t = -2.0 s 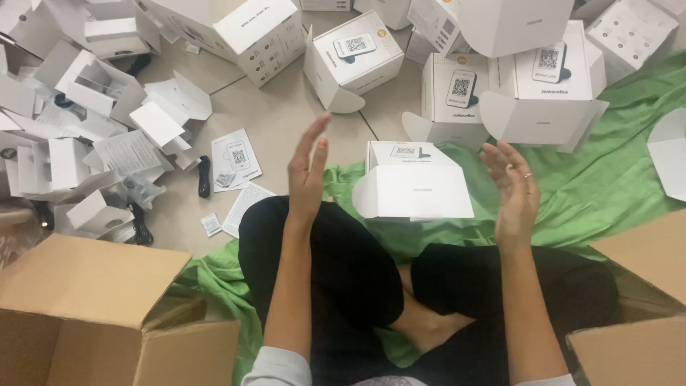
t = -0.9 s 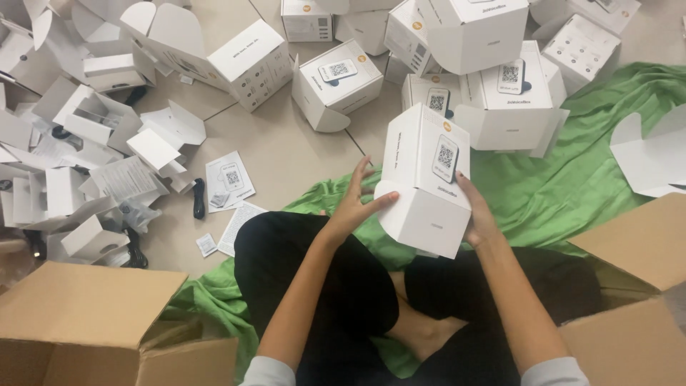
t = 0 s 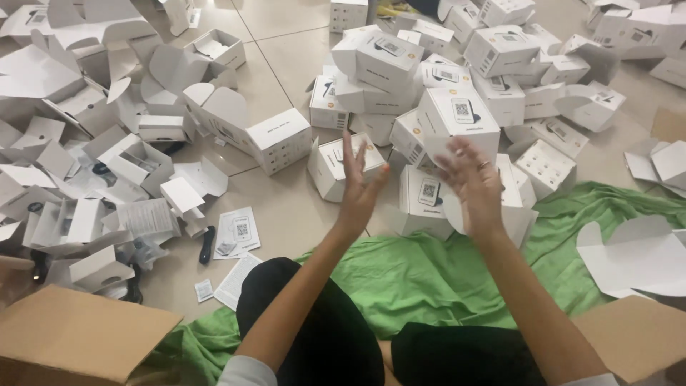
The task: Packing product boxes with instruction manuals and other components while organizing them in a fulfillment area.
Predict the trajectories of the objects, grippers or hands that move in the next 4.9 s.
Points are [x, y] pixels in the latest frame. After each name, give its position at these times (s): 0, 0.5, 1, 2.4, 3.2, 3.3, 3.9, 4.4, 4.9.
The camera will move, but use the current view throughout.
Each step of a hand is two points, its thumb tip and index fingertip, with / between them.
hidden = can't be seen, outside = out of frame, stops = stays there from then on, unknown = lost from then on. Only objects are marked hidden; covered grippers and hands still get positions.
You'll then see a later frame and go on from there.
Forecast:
open white product box: [277, 139] [277, 139] [277, 139] [277, 139] [276, 166] [269, 175] [420, 234] [390, 256] [372, 248]
left hand: [386, 169]/[345, 131] [382, 250]/[382, 237] [433, 263]/[435, 251] [317, 205]/[314, 200] [300, 230]/[309, 234] [294, 228]/[303, 235] [328, 221]/[338, 221] [374, 272]/[359, 244] [344, 247]/[342, 229]
right hand: [463, 158]/[458, 143] [428, 246]/[420, 237] [464, 265]/[457, 255] [331, 227]/[338, 203] [269, 190]/[269, 144] [256, 201]/[260, 154] [364, 245]/[401, 205] [417, 280]/[424, 264] [398, 271]/[400, 256]

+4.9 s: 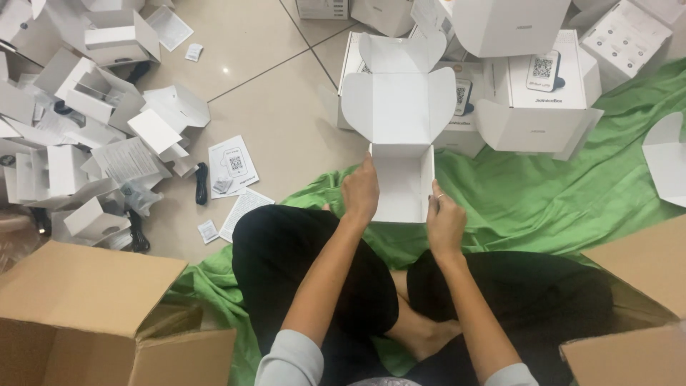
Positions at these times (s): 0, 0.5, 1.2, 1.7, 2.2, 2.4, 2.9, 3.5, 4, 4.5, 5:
open white product box: [401, 169] [404, 191] stops
folded QR code leaflet: hidden hidden outside outside [678, 374] [684, 363] outside outside outside outside outside
QR code instruction leaflet: hidden hidden hidden hidden hidden hidden outside outside outside outside [676, 354]
left hand: [368, 173]/[364, 152] [415, 172]/[412, 160] outside [635, 342]/[623, 335] [630, 345]/[626, 332] [639, 338]/[640, 324] [650, 328]/[653, 325] [678, 347]/[675, 336] outside outside/[678, 327] [626, 345]/[627, 338]
right hand: [433, 197]/[435, 180] [510, 209]/[513, 194] outside [654, 380]/[663, 372] [642, 371]/[684, 385] [640, 367]/[661, 362] outside outside outside outside [672, 369]/[668, 367]

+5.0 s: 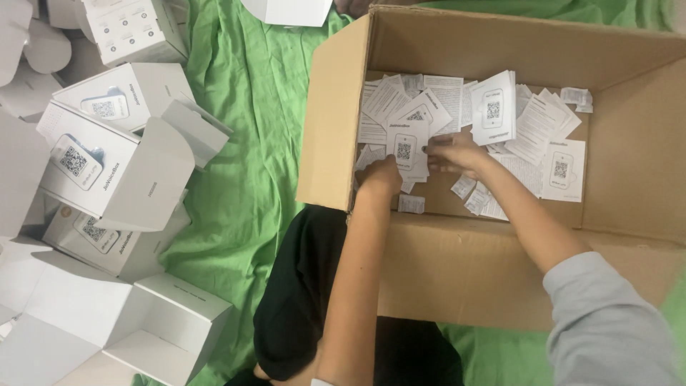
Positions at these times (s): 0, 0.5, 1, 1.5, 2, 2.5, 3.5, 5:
QR code instruction leaflet: [406, 149] [416, 116] [402, 100] [398, 99] [404, 125] [393, 126] [420, 171] [107, 299]
Jio logo booklet: hidden hidden hidden [437, 112] [454, 77] [421, 98] [441, 159] [134, 296]
left hand: [391, 177]/[391, 166] [413, 124]/[390, 107] [383, 108]/[375, 88] [380, 108]/[376, 92] [386, 119]/[384, 110] [383, 120]/[382, 114] [432, 161]/[428, 141] [111, 317]/[105, 308]
right hand: [427, 148]/[430, 143] [439, 116]/[434, 108] [386, 200]/[389, 138] [432, 118]/[430, 104] [474, 89]/[469, 77] [447, 107]/[445, 104] [457, 155]/[459, 156] [439, 95]/[438, 90]

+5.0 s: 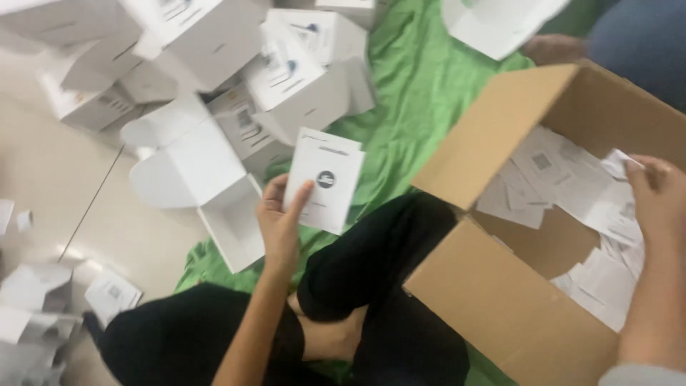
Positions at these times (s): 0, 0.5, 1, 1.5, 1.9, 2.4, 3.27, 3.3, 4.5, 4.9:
QR code instruction leaflet: [319, 172] [200, 224] [199, 229] [227, 209] [205, 216] [222, 212] hidden hidden hidden hidden
Jio logo booklet: [326, 182] [213, 222] [217, 232] [244, 221] [232, 240] [244, 229] [240, 247] [234, 250] [230, 254] [230, 254]
small white sachet: [620, 163] [276, 203] [221, 224] hidden hidden hidden hidden hidden [228, 274] [228, 274]
left hand: [308, 186]/[302, 178] [192, 233]/[186, 228] [200, 243]/[196, 235] [222, 232]/[213, 220] [196, 232]/[189, 220] [222, 240]/[209, 219] [221, 235]/[213, 222] [216, 235]/[206, 220] [23, 313]/[8, 315] [16, 335]/[9, 325]
right hand: [629, 172]/[628, 169] [282, 199]/[281, 187] [214, 224]/[215, 214] [247, 234]/[243, 210] [226, 238]/[218, 224] [242, 237]/[233, 222] [219, 243]/[207, 235] [213, 243]/[201, 236] outside [21, 369]/outside

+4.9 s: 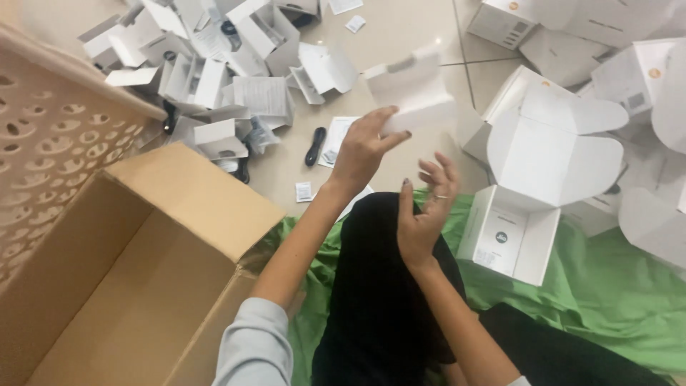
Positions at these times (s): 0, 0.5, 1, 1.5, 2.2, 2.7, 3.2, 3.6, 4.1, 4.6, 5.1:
white slotted cardboard insert: [409, 91] [590, 222] [572, 214] [588, 243] [549, 223] [529, 229] [516, 227] [511, 224] [523, 260] hidden hidden
left hand: [391, 141]/[404, 134] [528, 244]/[540, 232] [518, 235]/[542, 220] [522, 248]/[550, 243] [505, 256]/[533, 235] [502, 240]/[505, 228] [480, 236]/[489, 234] [476, 235]/[484, 232] [434, 240]/[438, 214] outside outside
right hand: [407, 181]/[425, 159] [578, 264]/[600, 242] [571, 260]/[612, 247] [592, 249]/[672, 222] [520, 245]/[573, 251] [535, 268]/[541, 248] [533, 253]/[524, 244] [514, 246]/[514, 242] [450, 228]/[449, 219] outside outside

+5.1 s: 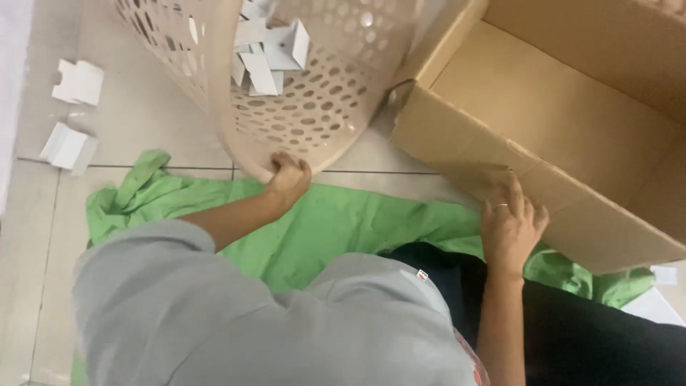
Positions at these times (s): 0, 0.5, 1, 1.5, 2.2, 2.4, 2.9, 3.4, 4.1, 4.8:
beige perforated laundry basket: [284, 70] [255, 110] [238, 124] [248, 111] [248, 116] [249, 110] [240, 112] [227, 110] [229, 129] [223, 128]
white folded cardboard insert with hole: hidden hidden [282, 120] [403, 208] [403, 208] [403, 208] [403, 208] [403, 208] [403, 208] [411, 230]
white folded cardboard insert with hole: hidden hidden hidden hidden hidden hidden [302, 130] [386, 188] [408, 196] [416, 202]
white folded cardboard insert with hole: hidden hidden hidden hidden hidden hidden hidden hidden [352, 165] [380, 174]
white folded cardboard insert with hole: hidden hidden hidden hidden hidden hidden hidden [296, 113] [331, 216] [331, 216]
white folded cardboard insert with hole: hidden hidden hidden hidden hidden hidden hidden [265, 63] [265, 109] [320, 140]
left hand: [291, 180]/[300, 162] [326, 57]/[284, 31] [296, 111]/[284, 92] [246, 56]/[244, 55] [248, 74]/[225, 66] [247, 63]/[220, 57] [283, 105]/[291, 112] [286, 88]/[258, 70] [273, 94]/[250, 78] [373, 186]/[369, 143]
right hand: [486, 204]/[495, 191] [484, 208]/[497, 194] [484, 210]/[495, 200] [490, 211]/[502, 203] [493, 207]/[504, 205] [485, 206]/[494, 188] [485, 220]/[493, 197] [485, 219]/[492, 201] [425, 214]/[458, 203] [439, 211]/[437, 202]

